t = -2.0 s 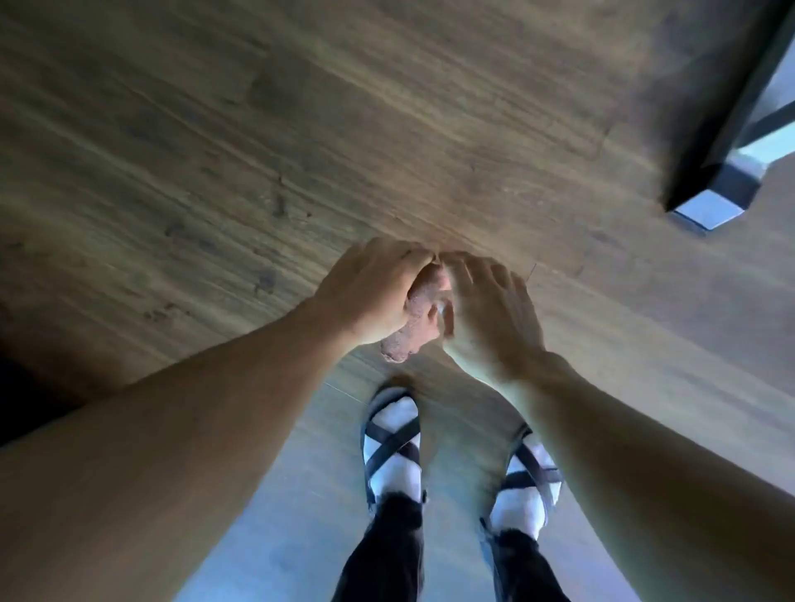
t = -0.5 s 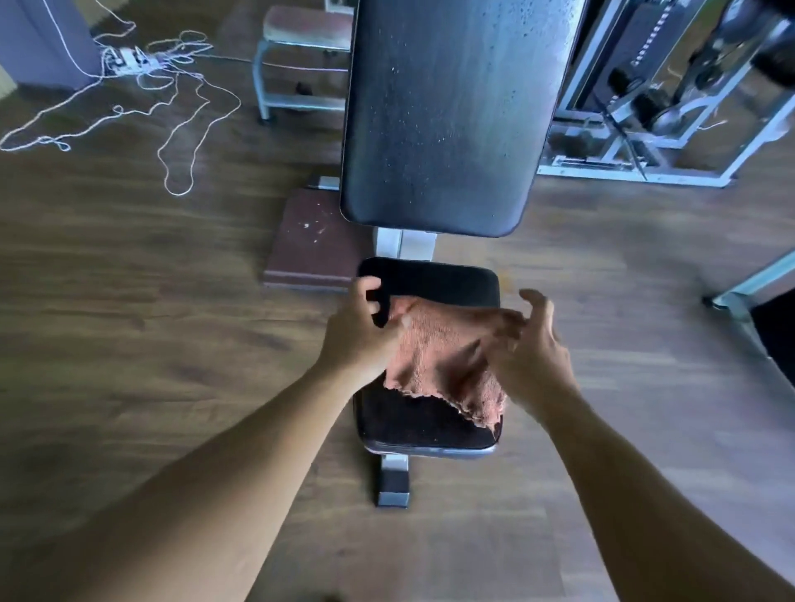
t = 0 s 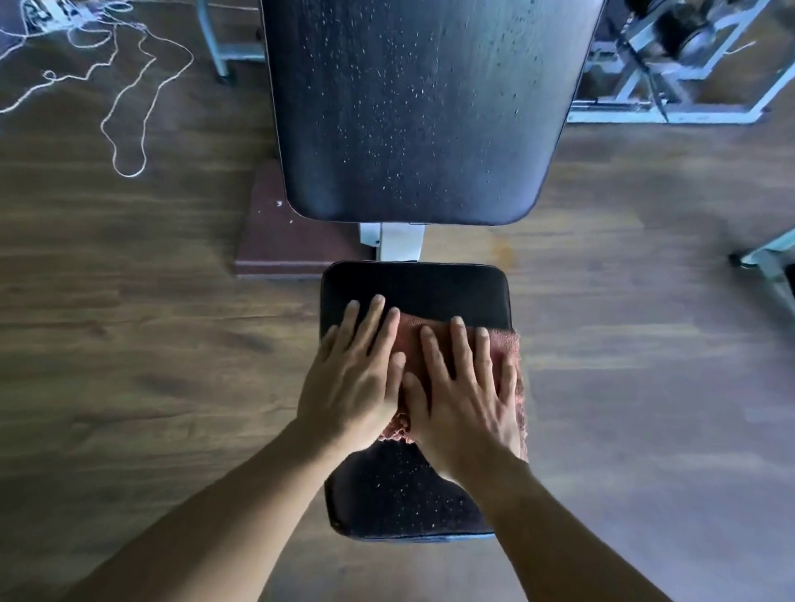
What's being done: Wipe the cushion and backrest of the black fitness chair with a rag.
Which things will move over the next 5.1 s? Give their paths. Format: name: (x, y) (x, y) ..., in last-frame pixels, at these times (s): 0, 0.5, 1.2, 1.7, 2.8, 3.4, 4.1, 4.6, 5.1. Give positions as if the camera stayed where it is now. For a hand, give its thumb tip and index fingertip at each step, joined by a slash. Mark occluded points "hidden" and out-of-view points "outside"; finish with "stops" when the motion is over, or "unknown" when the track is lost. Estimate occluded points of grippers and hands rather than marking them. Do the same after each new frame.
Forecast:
reddish-brown rag: (450, 379) (460, 308) (459, 341) (457, 455) (446, 326) (404, 308) (374, 307) (380, 350) (393, 427)
left hand: (399, 353)/(393, 307) (392, 338)/(372, 304) (378, 343)/(370, 303) (380, 345)/(373, 304) (373, 332)/(351, 296) (442, 281)/(429, 247) (405, 300)/(383, 257) (413, 355)/(380, 306) (432, 428)/(383, 373)
right hand: (411, 372)/(430, 322) (424, 305)/(437, 257) (424, 346)/(430, 292) (408, 466)/(433, 405) (401, 328)/(415, 276) (458, 290)/(462, 260) (434, 309)/(432, 269) stops

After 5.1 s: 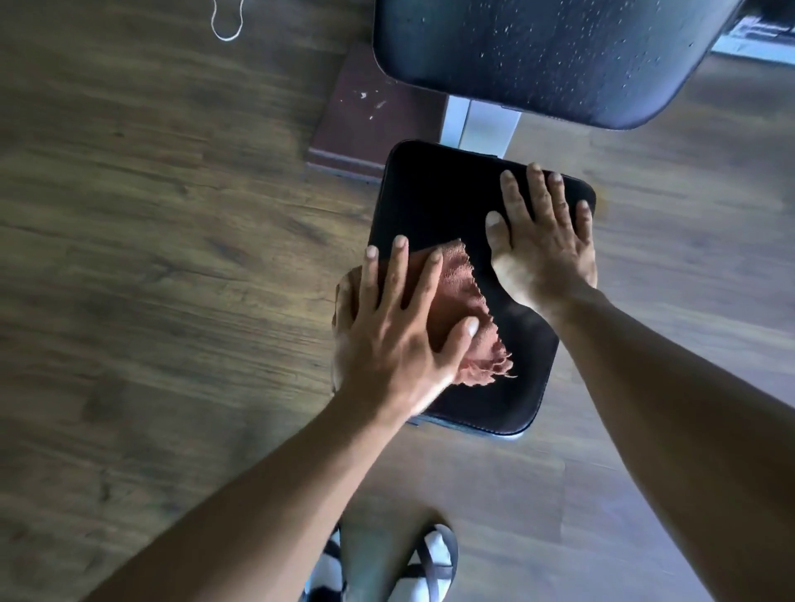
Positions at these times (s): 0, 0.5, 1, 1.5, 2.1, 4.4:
reddish-brown rag: (425, 315) (500, 271) (505, 306) (505, 234) (522, 220) (516, 319)
left hand: (464, 326)/(429, 263) (559, 264)/(550, 200) (419, 243)/(421, 205) (413, 244)/(410, 198) (413, 241)/(411, 200) (571, 360)/(559, 284)
right hand: (497, 214)/(513, 171) (568, 162)/(544, 155) (455, 300)/(474, 251) (448, 229)/(464, 174) (468, 201)/(497, 156) (570, 214)/(563, 194)

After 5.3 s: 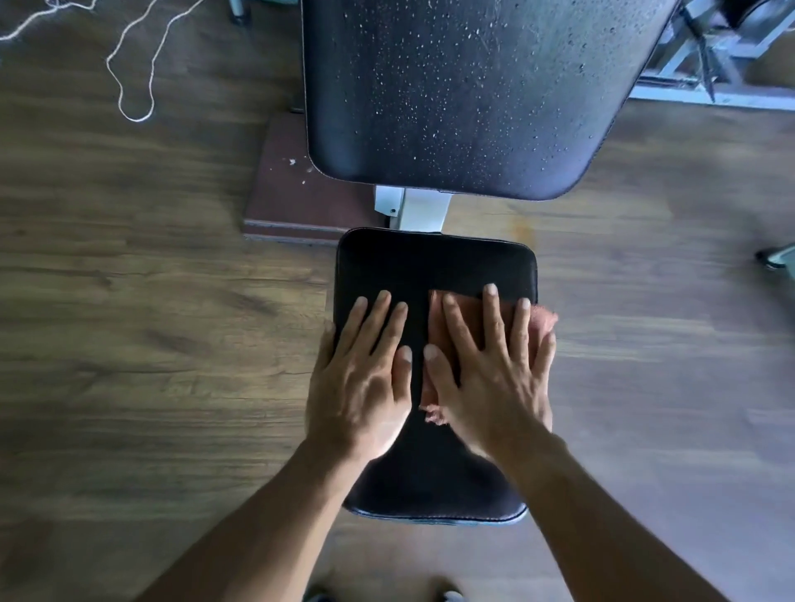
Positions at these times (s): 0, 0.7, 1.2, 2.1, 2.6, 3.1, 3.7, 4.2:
reddish-brown rag: (487, 357) (486, 326) (490, 348) outside outside hidden hidden hidden
left hand: (399, 349)/(396, 306) (401, 350)/(396, 308) (401, 354)/(396, 312) outside outside outside outside outside
right hand: (432, 349)/(450, 298) (435, 310)/(458, 264) (443, 332)/(453, 300) outside unknown

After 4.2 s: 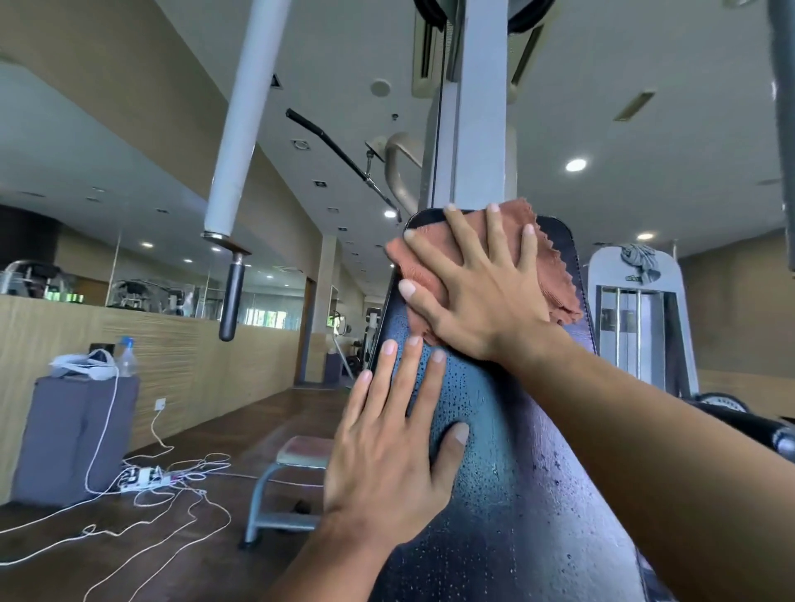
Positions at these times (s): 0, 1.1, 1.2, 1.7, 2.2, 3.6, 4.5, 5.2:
reddish-brown rag: (484, 271) (516, 285) (506, 277) (503, 270) (561, 388) (437, 458) (437, 518) (461, 501)
left hand: (456, 420)/(430, 355) (453, 420)/(428, 355) (453, 421)/(429, 354) (452, 423)/(429, 354) (448, 423)/(427, 354) (473, 481)/(456, 405) (480, 552)/(465, 462) (512, 529)/(491, 442)
right hand: (407, 280)/(410, 226) (440, 281)/(459, 224) (433, 275)/(451, 221) (427, 267)/(440, 215) (485, 372)/(513, 312) (530, 390)/(540, 333) (530, 392)/(542, 330) (534, 387)/(530, 330)

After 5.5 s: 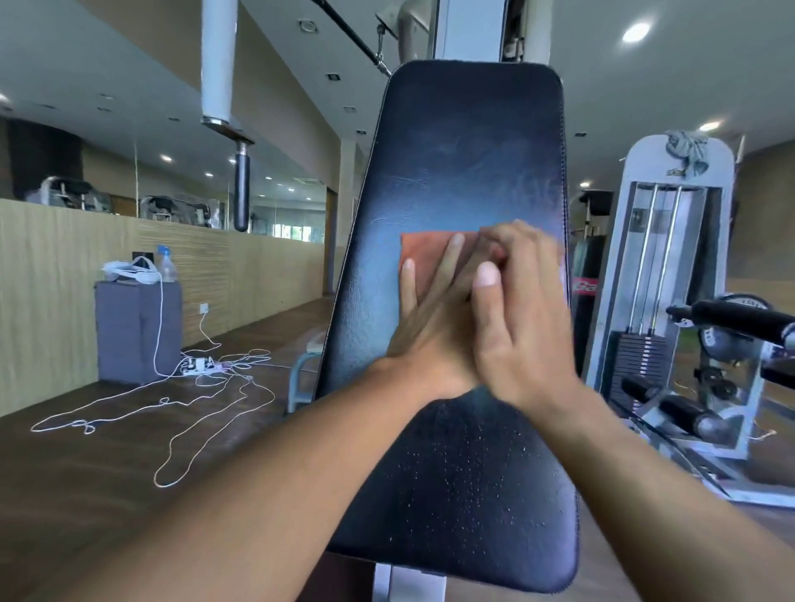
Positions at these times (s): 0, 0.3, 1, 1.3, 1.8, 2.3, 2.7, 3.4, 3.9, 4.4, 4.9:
reddish-brown rag: (466, 292) (480, 309) (505, 383) (502, 411) (503, 405) (512, 408) (510, 442) (453, 409) (425, 431) (373, 439) (368, 504)
left hand: (512, 317)/(514, 241) (419, 308)/(414, 253) (413, 316)/(412, 260) (412, 317)/(411, 261) (411, 318)/(410, 263) (410, 318)/(407, 262) (411, 319)/(408, 263) (456, 410)/(455, 347) (461, 455)/(470, 390) (404, 458)/(401, 388) (400, 530)/(405, 458)
right hand: (490, 262)/(484, 236) (440, 303)/(448, 253) (459, 396)/(470, 329) (453, 422)/(466, 355) (455, 418)/(466, 351) (462, 415)/(479, 349) (461, 453)/(477, 384) (438, 423)/(460, 351) (491, 394)/(500, 338) (480, 398)/(498, 337) (478, 398)/(499, 337)

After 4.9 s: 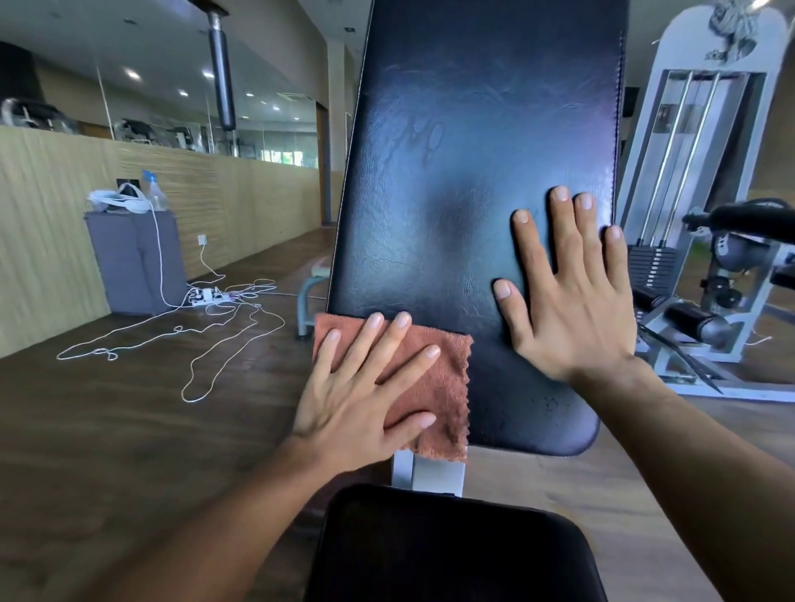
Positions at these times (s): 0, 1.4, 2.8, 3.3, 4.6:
reddish-brown rag: (393, 385) (500, 256) (532, 404) (497, 401) (459, 206)
left hand: (425, 407)/(428, 341) (502, 240)/(517, 168) (432, 272)/(429, 209) (429, 270)/(427, 212) (416, 380)/(405, 316)
right hand: (506, 276)/(531, 209) (503, 252)/(513, 210) (508, 434)/(506, 370) (469, 433)/(457, 368) (402, 234)/(411, 165)

